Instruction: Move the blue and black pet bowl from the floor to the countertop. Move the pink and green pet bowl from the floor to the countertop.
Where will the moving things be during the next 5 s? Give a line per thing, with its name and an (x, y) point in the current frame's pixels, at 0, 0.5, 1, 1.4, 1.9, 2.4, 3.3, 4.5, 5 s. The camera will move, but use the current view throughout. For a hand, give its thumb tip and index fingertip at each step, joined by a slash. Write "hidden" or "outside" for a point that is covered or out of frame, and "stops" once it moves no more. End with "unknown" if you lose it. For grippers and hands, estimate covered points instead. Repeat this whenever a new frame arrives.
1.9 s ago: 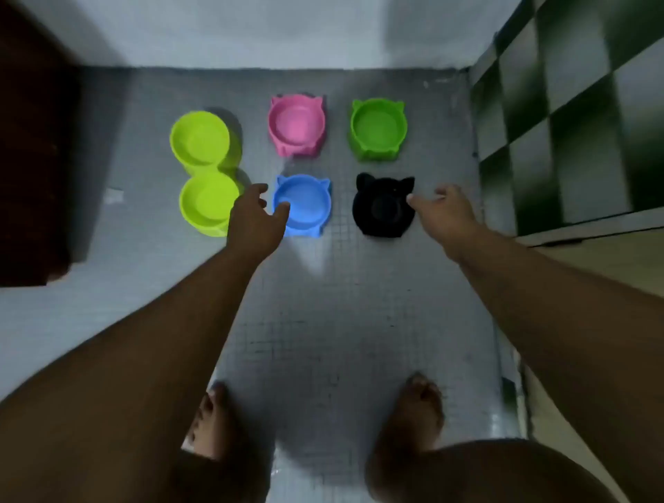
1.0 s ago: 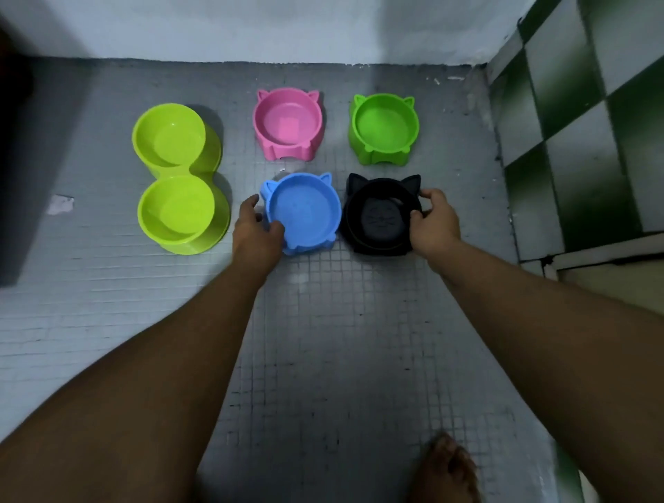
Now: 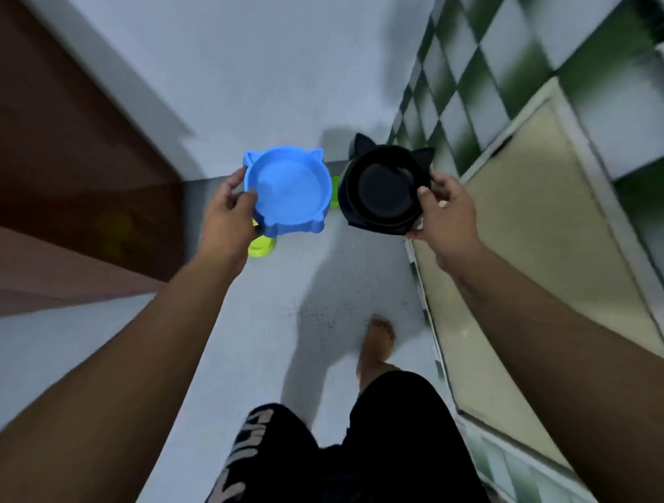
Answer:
blue cat-shaped pet bowl: (288, 190) (481, 475) hidden hidden hidden hidden outside hidden hidden
black cat-shaped pet bowl: (385, 187) outside hidden hidden hidden hidden outside hidden hidden
left hand: (252, 198)/(250, 174) (387, 377)/(417, 347) outside unknown
right hand: (425, 186)/(429, 172) outside unknown

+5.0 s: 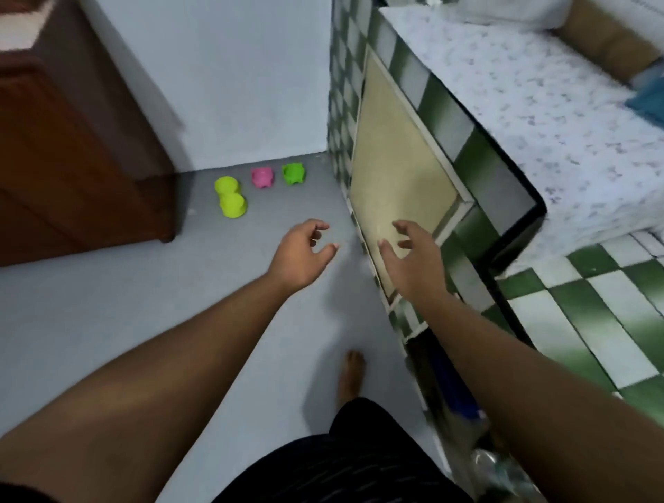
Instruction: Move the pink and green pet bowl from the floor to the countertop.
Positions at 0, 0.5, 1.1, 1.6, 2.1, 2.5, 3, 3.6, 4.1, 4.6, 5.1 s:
pink cat-shaped pet bowl: (262, 176) (262, 176) (262, 176) (262, 176) (265, 175) (266, 175) (258, 137) (243, 62) (296, 90) (394, 217) (589, 349)
green cat-shaped pet bowl: (294, 173) (294, 173) (294, 173) (294, 173) (291, 173) (289, 173) (286, 136) (284, 59) (346, 101) (447, 268) (660, 469)
left hand: (335, 247)/(326, 232) (262, 145)/(251, 141) (254, 140)/(242, 137) (262, 175)/(252, 173) (259, 174)/(255, 179) (260, 176)/(254, 174) (249, 142)/(245, 139) (229, 70)/(226, 64) (281, 94)/(283, 86) (376, 209)/(386, 197) (561, 320)/(580, 310)
right hand: (380, 240)/(393, 223) (314, 134)/(320, 127) (286, 131)/(299, 128) (291, 170)/(305, 167) (293, 174)/(302, 173) (296, 175)/(300, 170) (297, 139)/(299, 135) (302, 70)/(306, 60) (365, 121)/(378, 110) (459, 302)/(486, 292) outside

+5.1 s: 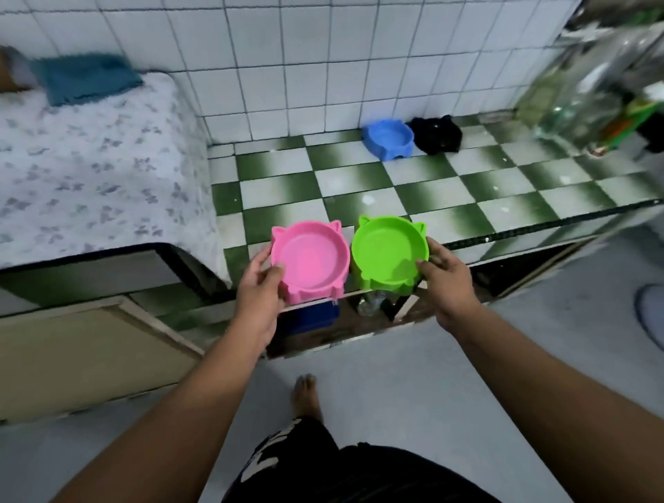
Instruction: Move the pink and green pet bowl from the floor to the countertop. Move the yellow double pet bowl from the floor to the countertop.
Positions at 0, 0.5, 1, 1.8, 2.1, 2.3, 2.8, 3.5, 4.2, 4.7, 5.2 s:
pink cat-shaped pet bowl: (310, 259) (376, 180) (422, 160) (432, 160) (433, 161) (435, 159) (437, 161) hidden hidden hidden hidden
green cat-shaped pet bowl: (390, 252) (444, 183) (474, 163) (477, 162) (476, 162) (475, 162) (491, 156) hidden hidden hidden hidden
left hand: (281, 265)/(274, 245) (351, 188)/(341, 187) (391, 177)/(383, 174) (391, 176)/(388, 178) (391, 176)/(389, 179) (392, 175)/(388, 178) (359, 199)/(345, 203) outside outside outside outside
right hand: (417, 264)/(420, 240) (467, 196)/(473, 178) (489, 172)/(487, 159) (490, 169)/(486, 164) (487, 169)/(484, 165) (483, 164)/(486, 161) (398, 186)/(396, 167) (125, 469)/(99, 425) outside outside outside

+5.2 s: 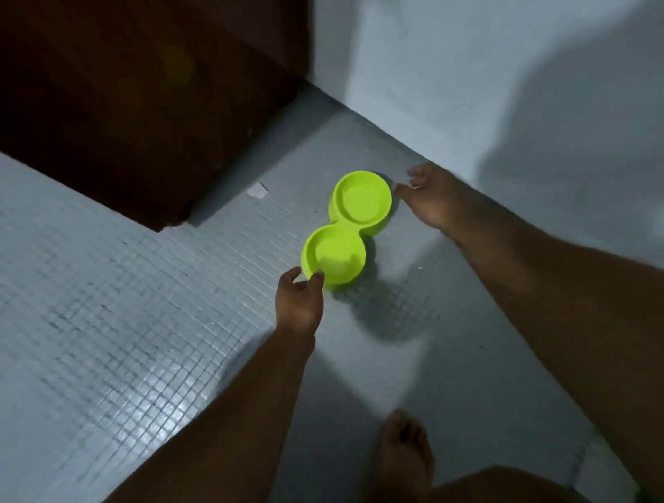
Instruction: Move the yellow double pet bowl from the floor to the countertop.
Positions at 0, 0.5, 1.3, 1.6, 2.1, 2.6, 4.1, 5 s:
yellow double pet bowl: (349, 228) (346, 226) outside hidden hidden hidden hidden hidden
left hand: (321, 270)/(301, 269) (316, 263)/(315, 259) unknown
right hand: (390, 187)/(406, 177) (364, 197)/(378, 183) unknown

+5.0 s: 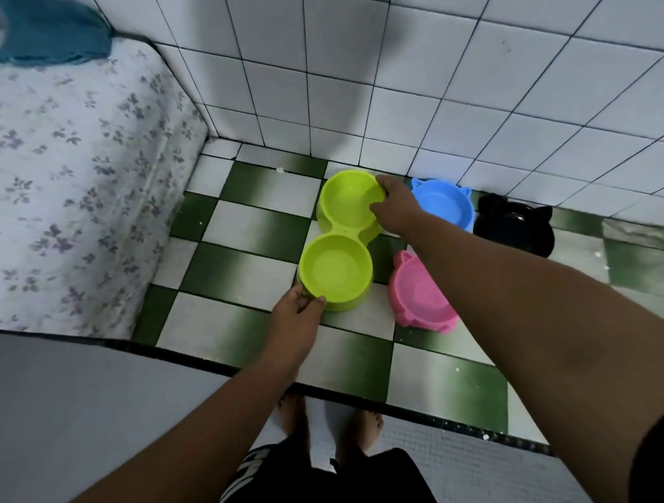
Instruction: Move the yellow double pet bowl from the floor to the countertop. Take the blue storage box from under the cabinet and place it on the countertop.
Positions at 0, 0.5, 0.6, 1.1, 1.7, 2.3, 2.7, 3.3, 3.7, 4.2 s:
left hand: (322, 297)/(315, 279) (320, 300)/(315, 279) (322, 303)/(316, 282) (332, 314)/(304, 301) (356, 419)/(350, 376) (273, 466)/(276, 421) outside/(244, 469) (263, 372)/(255, 348) (270, 341)/(255, 311) (270, 344)/(250, 317)
right hand: (375, 208)/(377, 180) (369, 204)/(382, 176) (370, 205)/(381, 181) (381, 286)/(392, 258) (442, 428)/(459, 392) (363, 489)/(385, 450) outside (285, 377)/(308, 356) (284, 349)/(310, 325) (288, 356)/(305, 332)

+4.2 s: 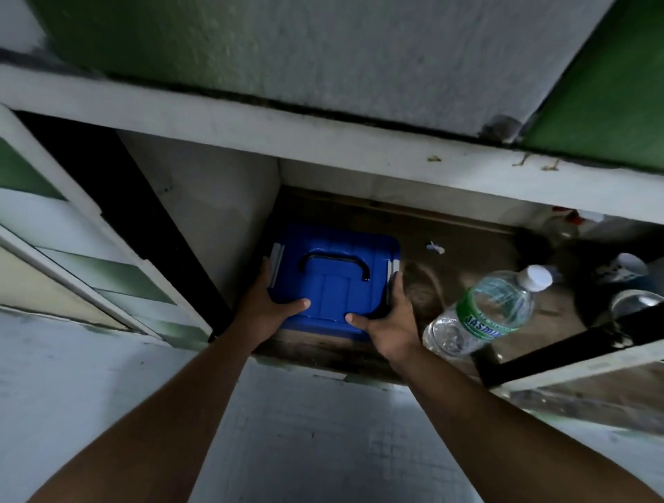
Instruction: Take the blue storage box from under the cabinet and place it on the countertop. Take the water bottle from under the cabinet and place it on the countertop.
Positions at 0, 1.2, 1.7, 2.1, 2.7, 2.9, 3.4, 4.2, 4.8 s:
blue storage box with handle: (332, 280) hidden hidden hidden hidden hidden outside stops
clear water bottle with green label: (486, 312) (486, 312) (486, 312) (486, 312) (486, 312) (486, 312) (486, 312) (486, 312) (500, 334)

